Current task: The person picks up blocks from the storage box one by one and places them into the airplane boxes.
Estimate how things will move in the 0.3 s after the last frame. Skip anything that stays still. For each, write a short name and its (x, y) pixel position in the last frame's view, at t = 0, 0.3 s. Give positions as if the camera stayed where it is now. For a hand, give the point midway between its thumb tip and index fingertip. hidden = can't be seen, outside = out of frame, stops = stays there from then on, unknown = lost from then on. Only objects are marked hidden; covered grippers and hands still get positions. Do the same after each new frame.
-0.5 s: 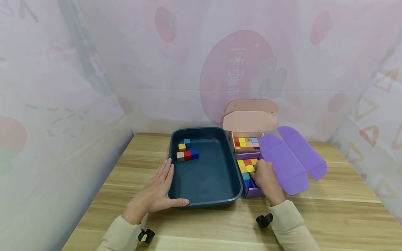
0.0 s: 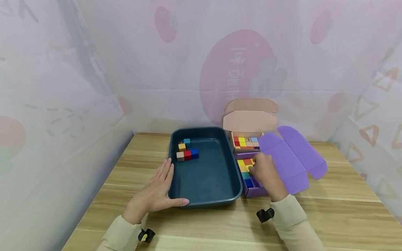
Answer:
right hand: (245, 166) (239, 157)

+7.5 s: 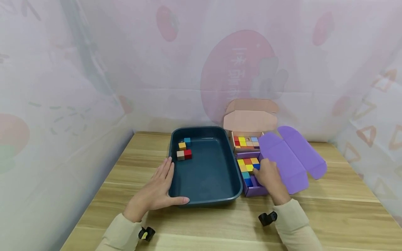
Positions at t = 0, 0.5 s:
right hand: (250, 169) (239, 156)

